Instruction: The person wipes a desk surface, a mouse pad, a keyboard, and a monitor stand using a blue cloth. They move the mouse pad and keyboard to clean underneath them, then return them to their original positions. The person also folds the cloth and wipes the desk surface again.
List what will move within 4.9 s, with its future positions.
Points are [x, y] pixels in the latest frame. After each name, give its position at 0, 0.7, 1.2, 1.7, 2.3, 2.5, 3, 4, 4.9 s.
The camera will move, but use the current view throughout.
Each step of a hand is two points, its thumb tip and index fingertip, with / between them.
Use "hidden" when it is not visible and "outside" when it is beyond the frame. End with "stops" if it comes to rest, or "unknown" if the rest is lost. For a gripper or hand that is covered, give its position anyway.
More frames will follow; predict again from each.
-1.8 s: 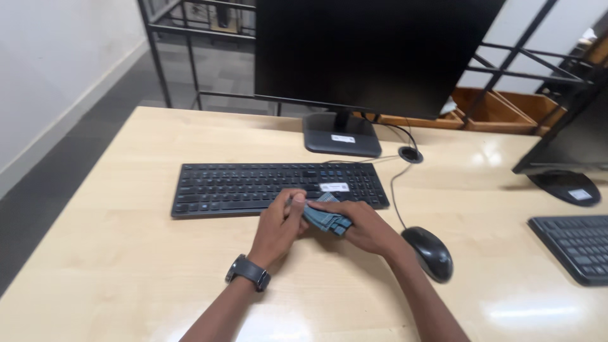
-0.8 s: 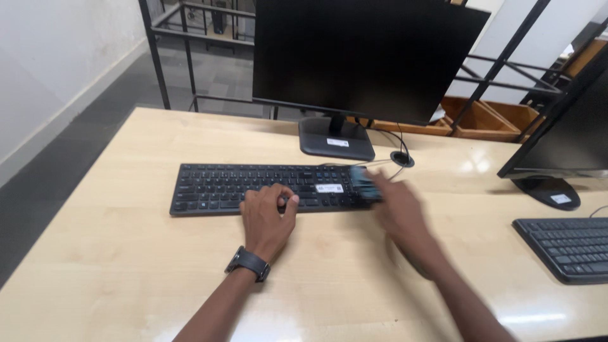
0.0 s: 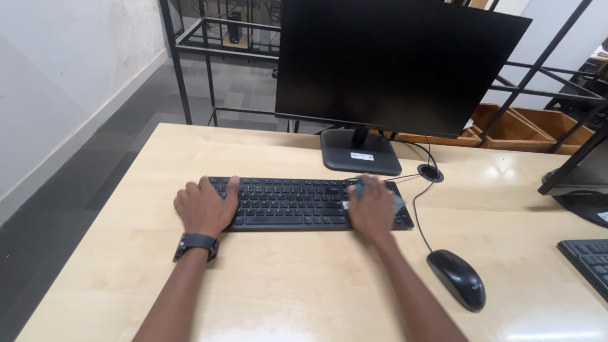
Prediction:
blue cloth: [375, 197] [240, 194] [278, 193] [391, 191] [250, 211] [211, 209] [214, 175] [396, 184] [391, 216]
black keyboard with white sticker: [304, 202] [304, 202] [304, 202] [301, 202] [302, 200] [302, 200] [300, 197] [303, 207] [293, 212]
left hand: [237, 179]/[204, 183] [212, 173]/[211, 190] [206, 187]/[207, 182] [206, 185]/[206, 184] [196, 165]/[212, 171] [183, 165]/[213, 167] [183, 167]/[206, 168] [201, 171]/[209, 171] [217, 181]/[196, 177]
right hand: [352, 186]/[368, 173] [218, 207]/[223, 177] [264, 203]/[274, 175] [382, 196]/[408, 186] [238, 223]/[248, 187] [189, 236]/[200, 193] [195, 194]/[205, 154] [387, 190]/[397, 180] [381, 229]/[407, 208]

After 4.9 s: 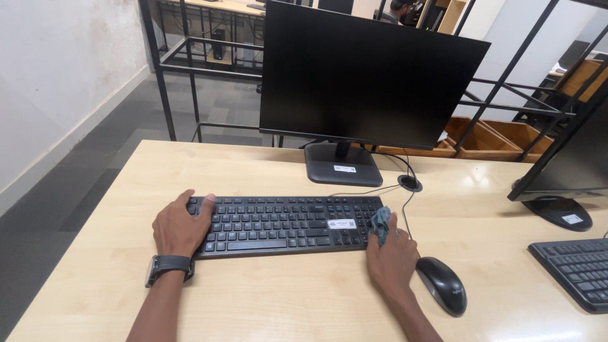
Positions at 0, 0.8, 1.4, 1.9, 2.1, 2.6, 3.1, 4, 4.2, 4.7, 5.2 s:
blue cloth: [381, 224] [405, 226] [372, 170] [375, 174] [374, 175] [343, 185] [364, 156] [321, 180] [316, 175] stops
black keyboard with white sticker: [289, 224] [295, 239] stops
black monitor with rectangular stand: [365, 78] [365, 78] [365, 78] [364, 81] [361, 81] [325, 86] [319, 79] stops
left hand: [212, 197]/[190, 194] [230, 207]/[207, 213] [316, 194]/[293, 171] [321, 189]/[303, 164] [319, 191]/[301, 166] [284, 208]/[269, 179] [274, 209]/[257, 177] [304, 211]/[279, 166] [309, 206]/[286, 161] [304, 204]/[287, 162] [301, 206]/[287, 161]
right hand: [372, 238]/[395, 216] [399, 224]/[411, 232] [367, 169]/[376, 174] [365, 166]/[379, 167] [362, 170]/[376, 170] [330, 185]/[347, 184] [359, 147]/[361, 156] [313, 183]/[329, 164] [312, 176]/[325, 159] [316, 165]/[316, 164] [313, 163]/[313, 159]

